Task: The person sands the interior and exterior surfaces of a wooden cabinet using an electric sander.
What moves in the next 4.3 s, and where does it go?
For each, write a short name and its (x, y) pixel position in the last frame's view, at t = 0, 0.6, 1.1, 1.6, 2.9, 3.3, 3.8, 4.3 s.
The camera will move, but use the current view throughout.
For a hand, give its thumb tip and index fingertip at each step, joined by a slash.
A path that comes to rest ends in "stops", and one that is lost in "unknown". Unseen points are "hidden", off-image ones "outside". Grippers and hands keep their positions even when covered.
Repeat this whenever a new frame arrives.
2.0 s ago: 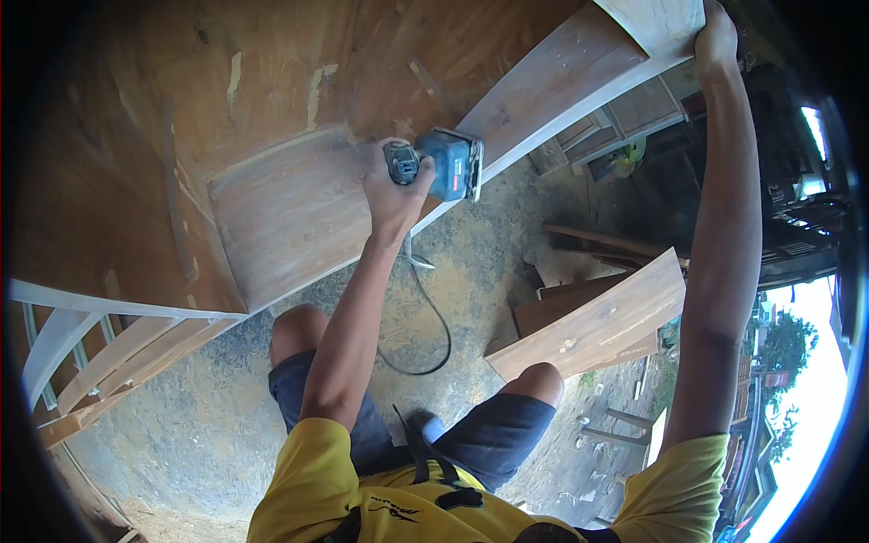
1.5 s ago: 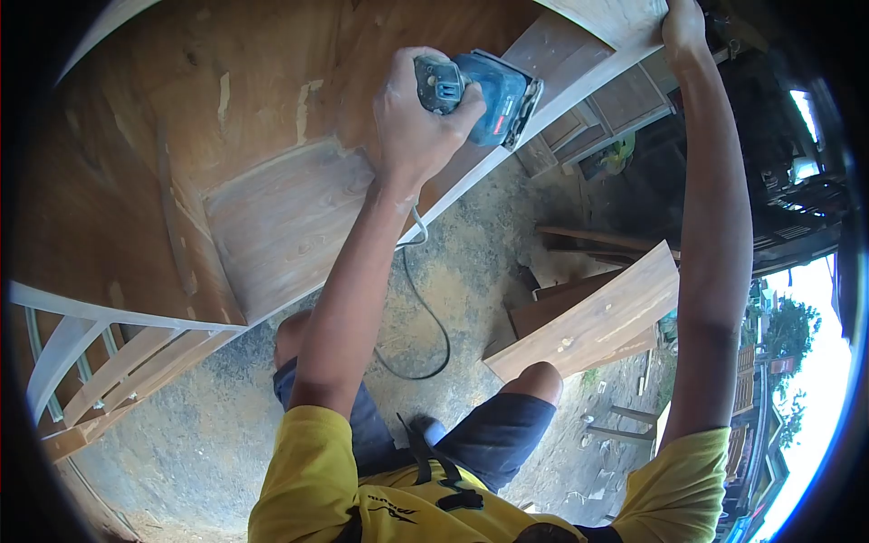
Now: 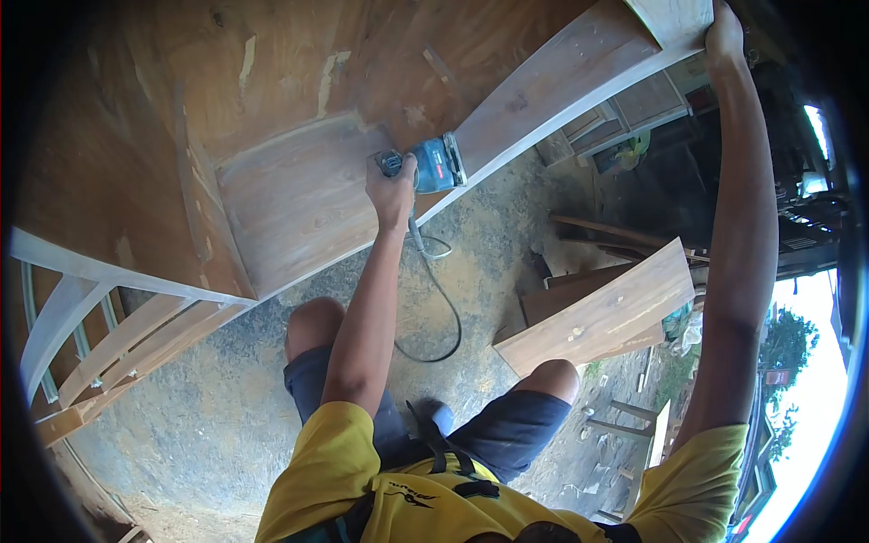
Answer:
blue corded electric sander: (426, 166) (469, 149) (601, 49) (609, 46) (429, 161) (402, 186) (396, 197) (403, 187)
left hand: (415, 156)/(397, 156) (461, 145)/(434, 130) (597, 38)/outside (609, 21)/outside (411, 151)/(397, 155) (383, 176)/(375, 180) (380, 187)/(372, 192) (385, 180)/(377, 183)

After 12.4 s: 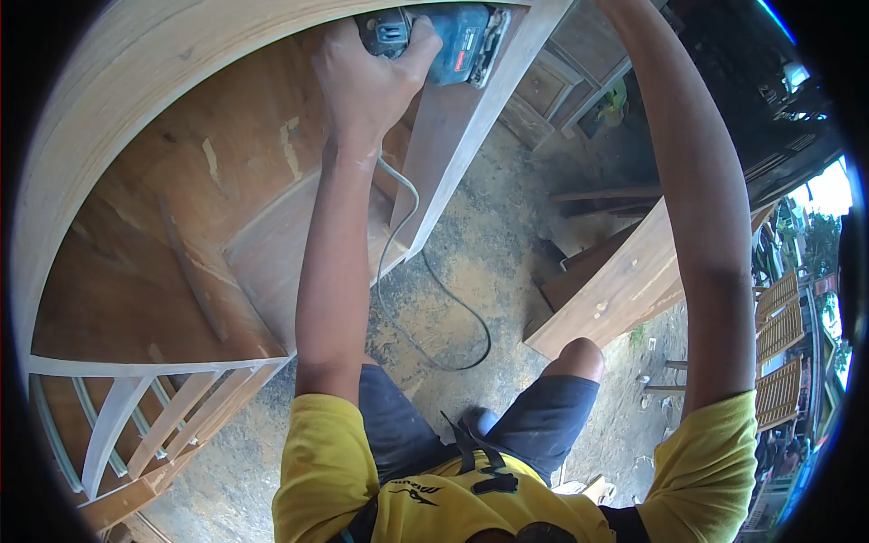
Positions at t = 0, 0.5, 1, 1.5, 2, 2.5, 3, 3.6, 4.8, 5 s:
blue corded electric sander: hidden (457, 43) (447, 39) (437, 36) (386, 210) (381, 195) (385, 233) (399, 223) (385, 185) (391, 216)

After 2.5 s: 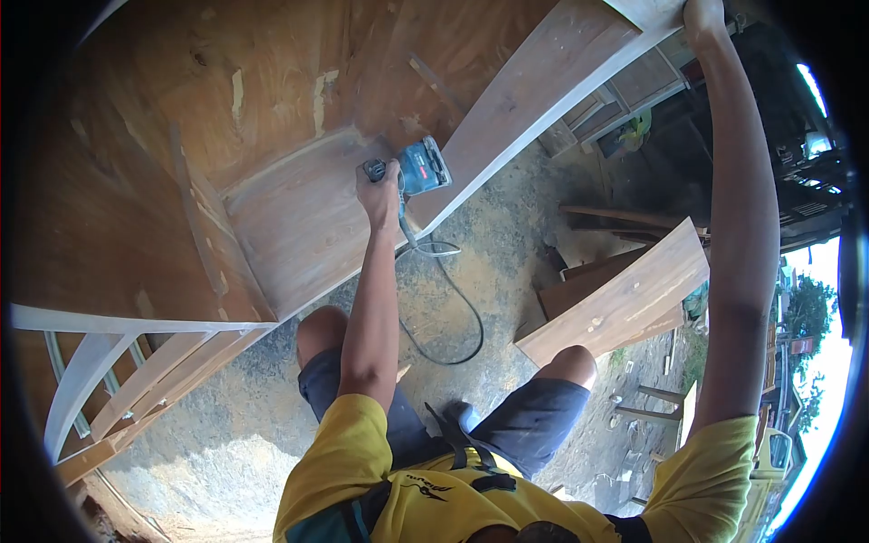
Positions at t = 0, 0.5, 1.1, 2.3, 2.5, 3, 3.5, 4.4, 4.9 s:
blue corded electric sander: (414, 168) (404, 209) (426, 201) (425, 159) (424, 192) (405, 263) (398, 293) (403, 314) (399, 323)
left hand: (393, 164)/(383, 167) (385, 202)/(379, 207) (405, 196)/(395, 200) (402, 130)/(403, 134) (404, 165)/(390, 168) (400, 241)/(371, 232) (387, 272)/(353, 263) (406, 300)/(372, 279) (403, 310)/(371, 291)

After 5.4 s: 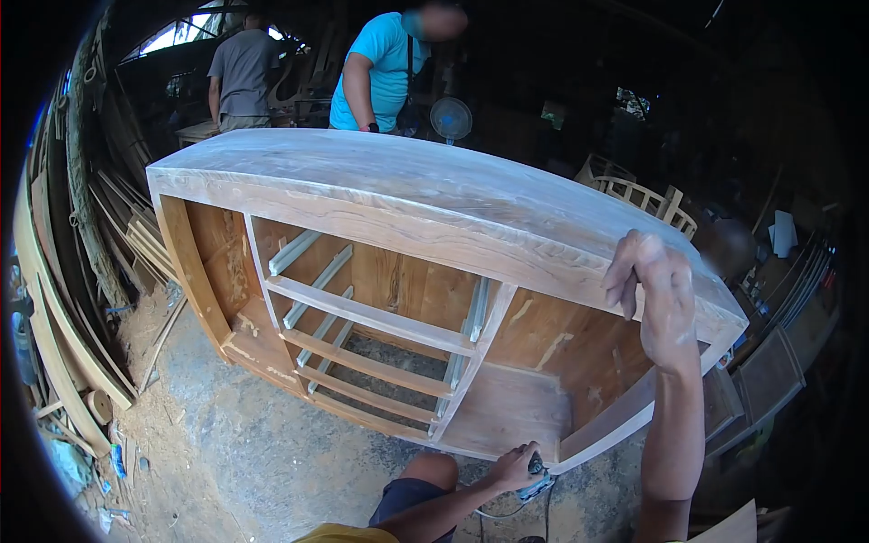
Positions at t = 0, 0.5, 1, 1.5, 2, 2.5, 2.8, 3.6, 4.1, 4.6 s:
right hand: (652, 252)/(619, 297) outside (673, 246)/(676, 239) (683, 263)/(673, 253) (684, 271)/(674, 260) stops

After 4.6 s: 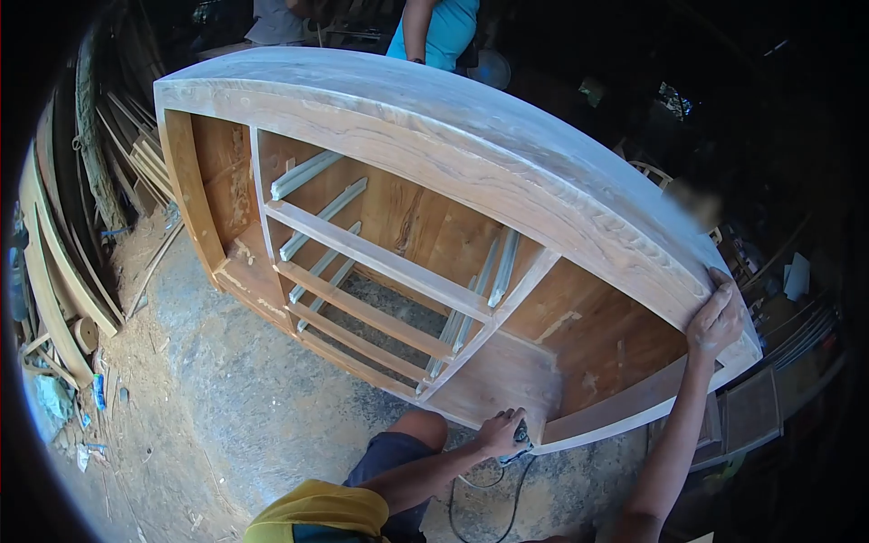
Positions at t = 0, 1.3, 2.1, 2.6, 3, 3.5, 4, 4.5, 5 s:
blue corded electric sander: (517, 443) (512, 410) (505, 393) (513, 397) (513, 397) (513, 397) (515, 395) (503, 396) (492, 397)
left hand: (524, 442)/(523, 415) (522, 407)/(515, 385) (524, 402)/(520, 378) (548, 424)/(549, 414) outside outside (517, 136)/(511, 110) (500, 134)/(490, 119) (511, 126)/(477, 114)
right hand: (729, 286)/(717, 272) (728, 285)/(715, 269) (730, 285)/(717, 272) (725, 284)/(718, 279) (727, 290)/(721, 294) (702, 344)/(719, 331) (494, 390)/(531, 378) (498, 393)/(525, 383) (499, 403)/(518, 396)

